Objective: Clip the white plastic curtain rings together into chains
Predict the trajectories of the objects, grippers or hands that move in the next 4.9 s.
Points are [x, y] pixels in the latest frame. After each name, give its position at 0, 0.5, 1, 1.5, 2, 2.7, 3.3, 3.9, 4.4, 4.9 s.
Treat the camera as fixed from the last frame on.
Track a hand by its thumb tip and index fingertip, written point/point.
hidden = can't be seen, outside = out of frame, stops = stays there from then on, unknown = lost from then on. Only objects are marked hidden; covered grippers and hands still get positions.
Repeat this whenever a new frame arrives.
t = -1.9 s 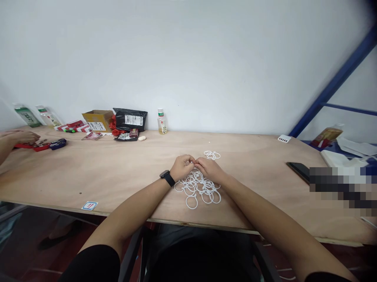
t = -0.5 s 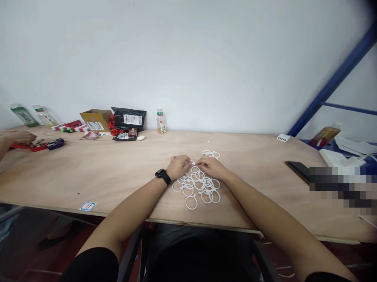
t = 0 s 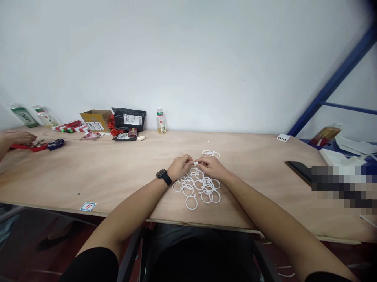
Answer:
white plastic curtain ring: [196, 164] [199, 163] [205, 155] [204, 152] [204, 152] [204, 152] hidden hidden hidden hidden
white plastic curtain ring: hidden hidden [182, 171] [191, 164] [196, 161] [199, 163] [204, 154] [197, 158] stops
left hand: [193, 162]/[193, 163] [196, 164]/[198, 164] [180, 167]/[181, 166] [189, 163]/[189, 164] [195, 161]/[196, 161] [198, 165]/[199, 165] [190, 168]/[195, 168] [190, 169]/[188, 172] [195, 170]/[194, 165] [197, 164]/[195, 165]
right hand: [198, 164]/[194, 163] [202, 163]/[198, 163] [210, 157]/[205, 153] [194, 168]/[188, 165] [196, 162]/[194, 160] [201, 164]/[198, 164] [208, 156]/[203, 153] [198, 171]/[199, 171] [200, 166]/[202, 168] [200, 160]/[198, 164]

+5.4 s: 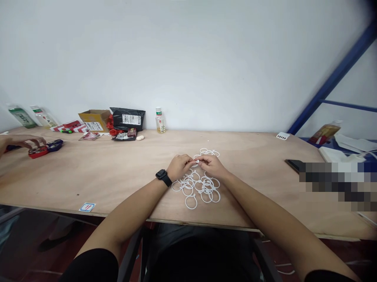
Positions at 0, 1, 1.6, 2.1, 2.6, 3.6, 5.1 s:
white plastic curtain ring: [196, 164] [203, 157] hidden hidden hidden hidden hidden
white plastic curtain ring: hidden [195, 176] [192, 167] [196, 165] [196, 163] [197, 158] [201, 157]
left hand: [196, 162]/[194, 164] [195, 173]/[195, 170] [193, 164]/[195, 160] [195, 162]/[196, 159] [197, 163]/[193, 161] [194, 160]/[195, 158] [188, 169]/[188, 168]
right hand: [200, 163]/[194, 161] [208, 159]/[200, 155] [210, 167]/[207, 168] [196, 163]/[194, 162] [199, 162]/[194, 160] [202, 159]/[197, 155] [205, 159]/[198, 155]

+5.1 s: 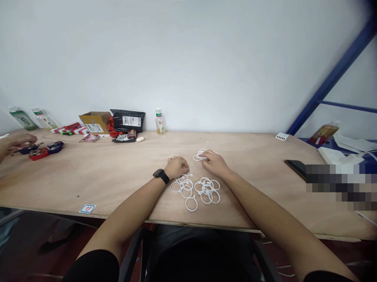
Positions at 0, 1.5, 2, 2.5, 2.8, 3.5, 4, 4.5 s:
white plastic curtain ring: hidden [201, 163] [205, 158] [203, 156] [201, 156] hidden hidden hidden
white plastic curtain ring: hidden [183, 178] [183, 176] [185, 168] [186, 165] [195, 162] [196, 166] [196, 166]
left hand: [188, 169]/[188, 169] [190, 165]/[190, 166] [182, 173]/[183, 174] [184, 165]/[185, 166] [184, 161]/[184, 162] [194, 162]/[194, 161] [195, 164]/[195, 166] [196, 166]/[194, 168]
right hand: [204, 160]/[198, 156] [205, 160]/[197, 161] [209, 156]/[202, 156] [208, 155]/[201, 152] [207, 155]/[203, 148] [198, 163]/[194, 161] [200, 163]/[197, 165] [199, 165]/[197, 168]

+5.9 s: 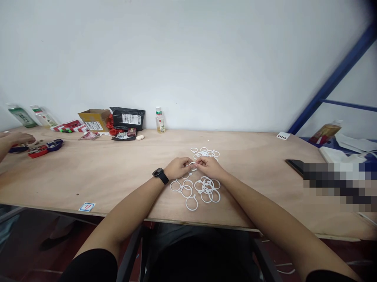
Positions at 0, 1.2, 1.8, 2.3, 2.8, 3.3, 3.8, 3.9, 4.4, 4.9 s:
white plastic curtain ring: [193, 166] [195, 158] [196, 154] hidden hidden hidden hidden hidden hidden hidden
white plastic curtain ring: [183, 174] [183, 174] [190, 170] [193, 166] [196, 168] [197, 165] [203, 157] [204, 157] hidden hidden
white plastic curtain ring: [175, 185] [175, 185] [175, 185] [175, 185] [175, 185] [175, 185] [178, 181] [182, 175] [193, 166] [195, 168]
left hand: [194, 166]/[193, 165] [187, 160]/[192, 154] [188, 168]/[189, 168] [194, 165]/[192, 165] [194, 169]/[194, 169] [195, 170]/[192, 169] [180, 181]/[178, 176] [183, 174]/[181, 171] [195, 165]/[193, 164] [195, 167]/[195, 166]
right hand: [194, 164]/[196, 165] [195, 164]/[196, 165] [199, 160]/[197, 158] [196, 164]/[192, 162] [200, 166]/[195, 167] [200, 163]/[194, 162] [208, 154]/[203, 150] [205, 155]/[201, 153] [196, 164]/[192, 164] [198, 167]/[196, 167]

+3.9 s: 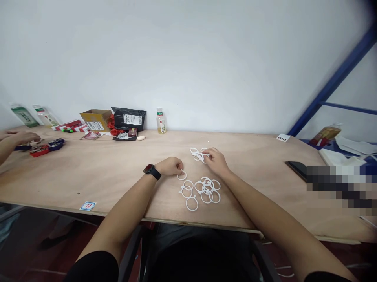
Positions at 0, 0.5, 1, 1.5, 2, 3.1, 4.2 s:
white plastic curtain ring: [182, 175] [193, 167] [195, 168] [197, 157] [202, 158] hidden hidden
white plastic curtain ring: hidden hidden hidden [200, 186] [202, 184] [196, 159] [197, 156]
left hand: [183, 174]/[181, 172] [195, 166]/[193, 164] [195, 168]/[195, 167] [196, 163]/[196, 157] [207, 192]/[209, 183] [192, 160]/[193, 157] [188, 162]/[194, 154]
right hand: [205, 156]/[200, 153] [196, 164]/[192, 164] [198, 168]/[195, 167] [203, 158]/[199, 156] [205, 155]/[202, 152] [197, 162]/[197, 163] [199, 159]/[199, 161]

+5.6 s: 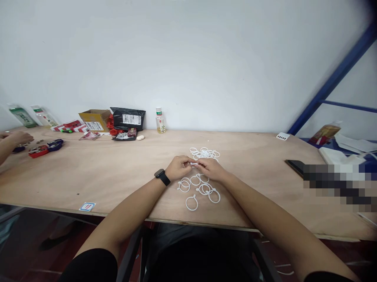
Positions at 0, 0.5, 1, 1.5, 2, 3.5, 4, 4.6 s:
white plastic curtain ring: [194, 164] [194, 166] [200, 157] hidden hidden hidden hidden hidden
white plastic curtain ring: [195, 180] [195, 180] [195, 180] [193, 170] [196, 167] hidden hidden hidden
white plastic curtain ring: [204, 178] [204, 178] [204, 178] [204, 178] [204, 178] [201, 176] [194, 166] [192, 167]
left hand: [190, 166]/[197, 163] [189, 165]/[196, 164] [192, 167]/[196, 164] [191, 167]/[192, 168] [197, 167]/[196, 166] [197, 182]/[194, 173] [192, 165]/[195, 163] [189, 165]/[194, 165]
right hand: [195, 165]/[197, 169] [194, 167]/[197, 171] [203, 158]/[201, 154] [195, 167]/[193, 166] [200, 166]/[196, 165] [201, 173]/[197, 174] [198, 166]/[197, 165] [196, 168]/[195, 169]

